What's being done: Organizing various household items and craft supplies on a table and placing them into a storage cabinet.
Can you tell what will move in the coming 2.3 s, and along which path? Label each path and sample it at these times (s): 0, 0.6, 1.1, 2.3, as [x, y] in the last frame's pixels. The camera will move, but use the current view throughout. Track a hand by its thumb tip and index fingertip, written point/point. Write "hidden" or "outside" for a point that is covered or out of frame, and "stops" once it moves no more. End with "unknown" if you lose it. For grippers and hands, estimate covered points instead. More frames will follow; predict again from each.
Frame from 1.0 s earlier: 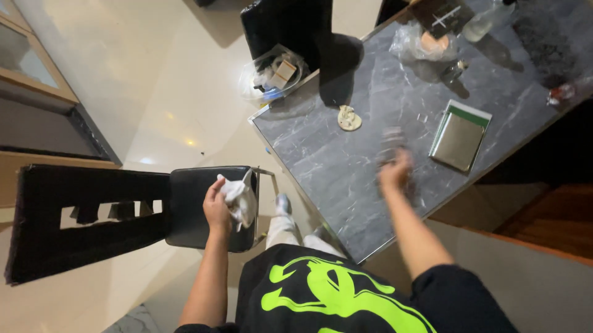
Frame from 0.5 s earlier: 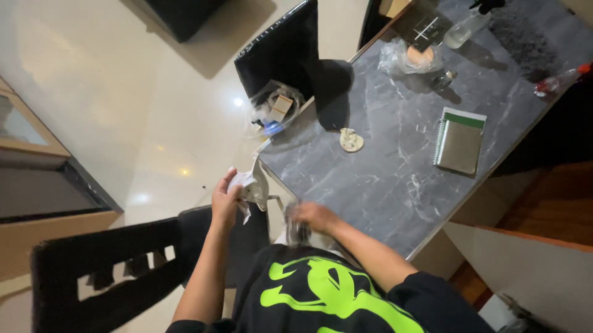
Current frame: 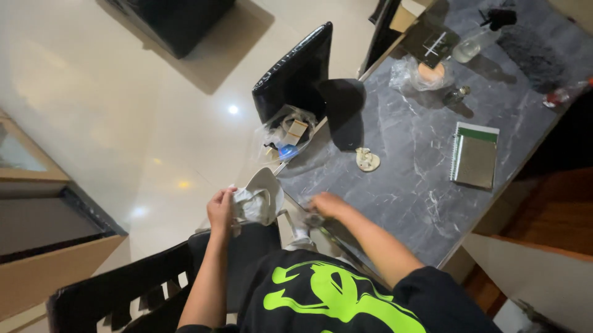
white cap: [257, 201] [264, 207] [232, 172] [232, 190]
dark striped cloth: [320, 225] [339, 203] stops
small round cream ornament: [367, 159] [356, 161] [289, 150] [269, 162]
black cap: [345, 112] [345, 112] [345, 112] [341, 154]
left hand: [230, 193]/[234, 188] [253, 179]/[239, 168] [255, 169]/[253, 172] [265, 180]/[240, 162]
right hand: [317, 213]/[314, 213] [358, 173]/[355, 154] [297, 155]/[296, 148] [365, 156]/[370, 144]

